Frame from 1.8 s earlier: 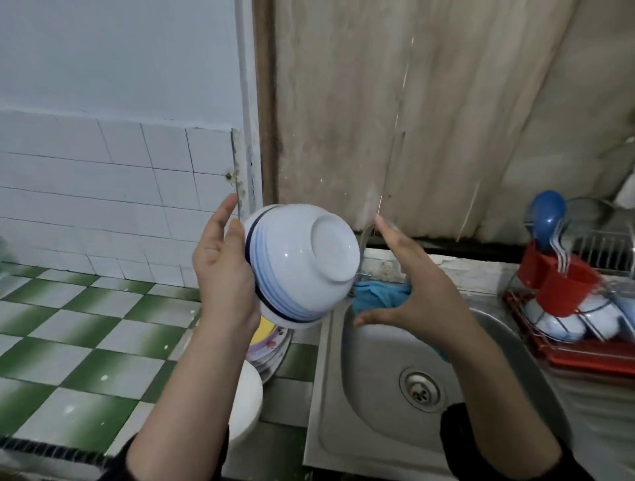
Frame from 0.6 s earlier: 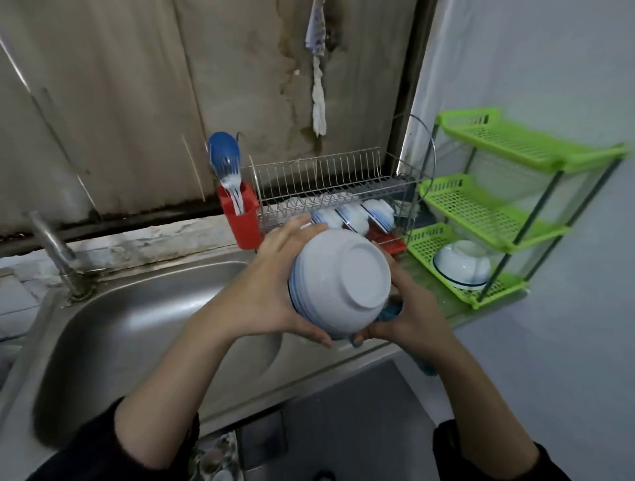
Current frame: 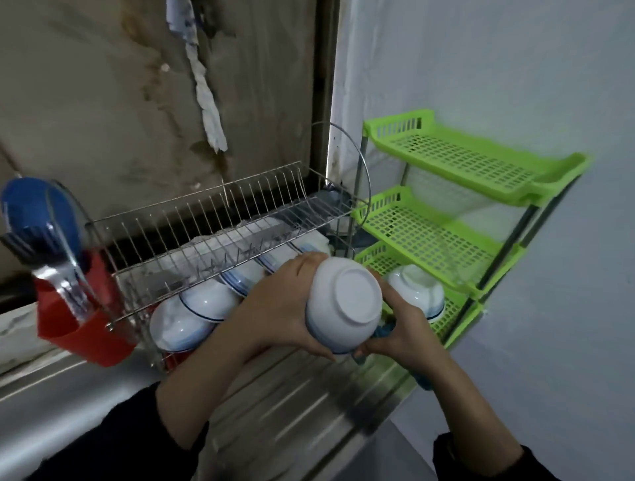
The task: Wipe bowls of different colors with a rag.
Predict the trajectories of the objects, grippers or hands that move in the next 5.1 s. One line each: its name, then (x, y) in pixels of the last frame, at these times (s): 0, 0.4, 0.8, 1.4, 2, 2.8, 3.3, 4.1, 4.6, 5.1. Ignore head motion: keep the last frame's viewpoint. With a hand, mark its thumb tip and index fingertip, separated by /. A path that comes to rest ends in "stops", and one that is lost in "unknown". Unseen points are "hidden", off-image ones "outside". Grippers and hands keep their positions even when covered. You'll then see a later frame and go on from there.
white bowl with blue stripes: (343, 304) (385, 297) (404, 295) (409, 289) (406, 288) (406, 288) hidden hidden hidden hidden
blue rag: (384, 329) (409, 322) (417, 320) (405, 323) (405, 320) (230, 439) outside hidden outside outside
left hand: (340, 352)/(335, 256) (379, 326)/(378, 255) (402, 308)/(399, 255) (405, 308)/(400, 267) (384, 291)/(372, 277) (169, 465)/(158, 445) unknown
right hand: (349, 347)/(366, 267) (382, 322)/(412, 271) (396, 314)/(427, 290) (396, 319)/(417, 299) (393, 315)/(410, 283) (222, 454)/(192, 433) outside unknown

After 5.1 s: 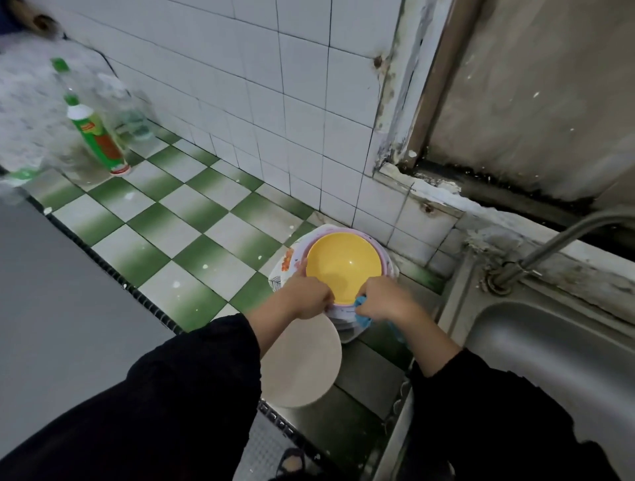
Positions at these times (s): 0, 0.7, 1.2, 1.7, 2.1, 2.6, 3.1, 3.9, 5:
blue rag: (362, 310) (367, 308) (362, 308) (347, 317) (340, 318) (354, 310) (362, 307) (364, 306) (373, 311)
yellow plastic bowl: hidden hidden (347, 278) (356, 273) (351, 269) (352, 257) (345, 256) (362, 250) (363, 250)
left hand: (325, 295)/(326, 302) (334, 298)/(333, 294) (341, 290)/(332, 283) (348, 266)/(333, 271) (341, 255)/(327, 264) (336, 236)/(322, 248) (324, 226)/(319, 241) (340, 226)/(344, 236) (347, 215)/(341, 229)
right hand: (357, 309)/(362, 306) (368, 302)/(366, 295) (346, 306)/(374, 250) (324, 303)/(377, 241) (320, 296)/(371, 240) (330, 286)/(386, 239) (335, 280)/(384, 241) (342, 285)/(392, 232) (350, 290)/(395, 227)

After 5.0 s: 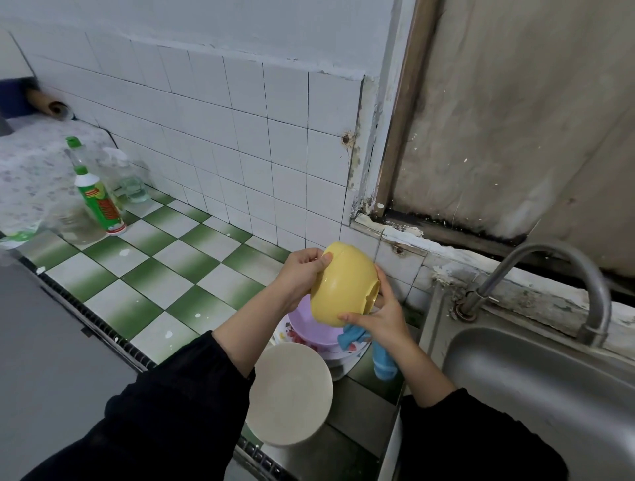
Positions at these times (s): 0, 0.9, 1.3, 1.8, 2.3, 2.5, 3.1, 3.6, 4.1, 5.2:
blue rag: (357, 338) (369, 326) (368, 317) (365, 325) (374, 326) (365, 326) (365, 329) (371, 332) (375, 335) (378, 334)
yellow plastic bowl: hidden (352, 263) (347, 263) hidden hidden hidden hidden hidden hidden (302, 260)
yellow plastic bowl: (344, 285) (360, 273) (357, 275) (342, 262) (354, 255) (348, 255) (344, 264) (342, 270) (343, 276) (341, 280)
left hand: (329, 256)/(325, 267) (339, 266)/(338, 278) (335, 278)/(336, 287) (305, 255)/(311, 266) (319, 260)/(317, 273) (333, 257)/(327, 249) (306, 258)/(313, 266) (323, 258)/(322, 267) (318, 261)/(322, 264) (299, 251)/(298, 267)
right hand: (336, 320)/(370, 265) (363, 276)/(363, 272) (356, 280)/(358, 287) (355, 291)/(361, 282) (376, 272)/(350, 297) (365, 274)/(359, 279) (350, 293)/(360, 274) (351, 303)/(362, 269) (357, 304)/(364, 271) (352, 305)/(366, 269)

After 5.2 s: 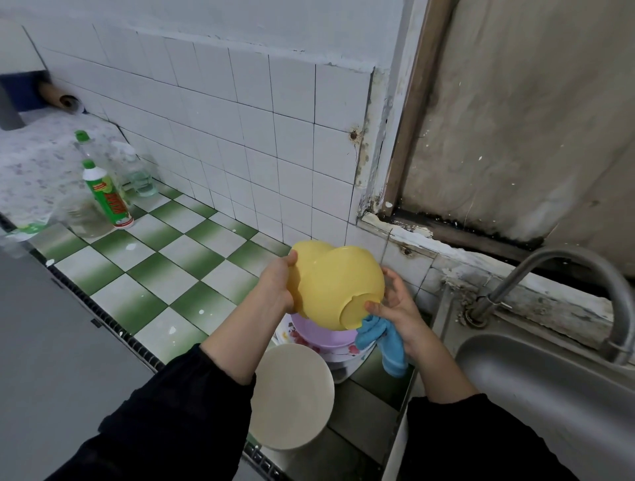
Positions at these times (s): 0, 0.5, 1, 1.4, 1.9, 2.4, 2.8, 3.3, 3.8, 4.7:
blue rag: (382, 340) (368, 325) (354, 310) (325, 279) (316, 269) (318, 281) (309, 241) (365, 246) (311, 254) (314, 272)
yellow plastic bowl: (306, 260) (281, 294) (272, 314) (295, 303) (289, 303) (266, 273) (262, 237) (269, 277) (255, 295) (258, 248)
yellow plastic bowl: (341, 288) (336, 304) (309, 376) stops
left hand: (303, 251)/(301, 266) (282, 265)/(272, 249) (271, 283)/(270, 268) (287, 267)/(291, 257) (270, 261)/(269, 244) (220, 237)/(217, 218) (199, 221)/(202, 201) (205, 236)/(211, 222) (233, 233)/(234, 222) (215, 220)/(201, 160)
right hand: (355, 309)/(372, 271) (340, 324)/(356, 291) (359, 267)/(355, 273) (329, 246)/(323, 224) (310, 218)/(294, 218) (337, 256)/(344, 220) (316, 246)/(311, 205) (356, 195)/(332, 193) (309, 216)/(293, 184) (314, 197)/(321, 254)

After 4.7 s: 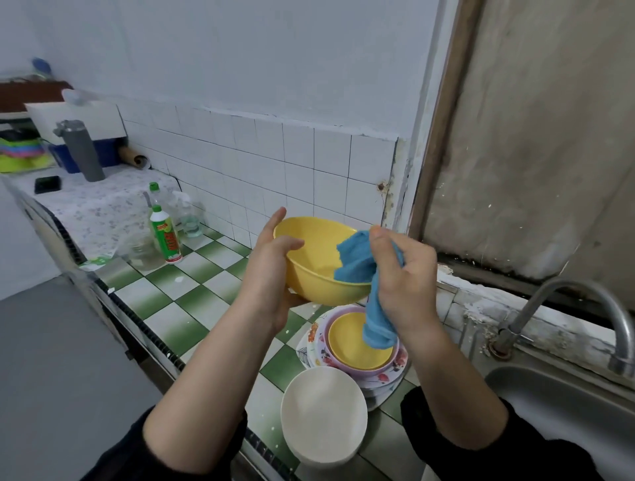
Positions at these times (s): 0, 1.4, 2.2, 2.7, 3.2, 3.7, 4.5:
blue rag: (369, 273) (308, 270) (298, 343) (305, 321) (327, 266) (300, 298) (300, 314)
yellow plastic bowl: (323, 261) (318, 286) (311, 308) (303, 296) (314, 286) (333, 300) (329, 305)
left hand: (297, 240)/(288, 201) (297, 216)/(318, 212) (280, 247)/(300, 237) (268, 229)/(288, 219) (273, 231)/(295, 217) (284, 244)/(307, 229) (284, 247)/(310, 237)
right hand: (373, 221)/(372, 264) (327, 282)/(297, 283) (282, 344)/(250, 316) (318, 320)/(272, 311) (329, 263)/(311, 236) (283, 286)/(291, 250) (284, 309)/(274, 276)

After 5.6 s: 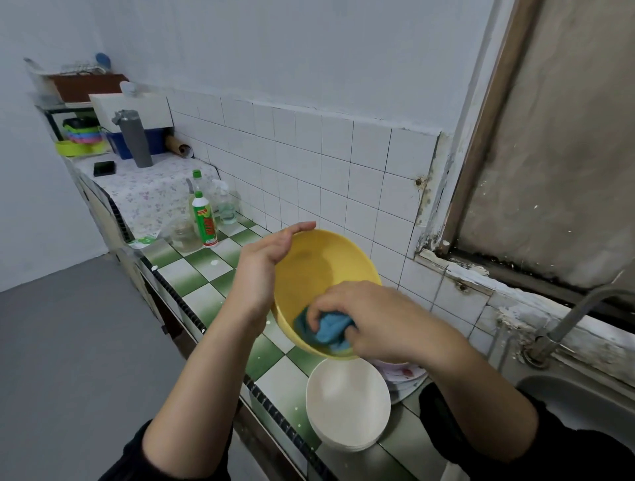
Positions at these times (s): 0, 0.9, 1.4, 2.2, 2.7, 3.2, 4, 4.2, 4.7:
blue rag: (327, 329) (340, 348) (368, 295) (345, 278) (385, 288) (468, 370) outside outside hidden
yellow plastic bowl: (325, 292) (329, 311) (326, 327) (331, 323) (359, 331) (366, 330) outside outside hidden
left hand: (289, 231)/(316, 225) (287, 256)/(317, 249) (302, 262)/(319, 245) (332, 273)/(330, 249) (358, 271)/(355, 248) (309, 287)/(307, 279) (339, 410)/(377, 409) outside/(543, 449) unknown
right hand: (346, 326)/(306, 325) (334, 402)/(312, 346) (362, 349)/(358, 292) (327, 280)/(330, 259) (373, 288)/(369, 264) (436, 356)/(466, 285) outside outside unknown

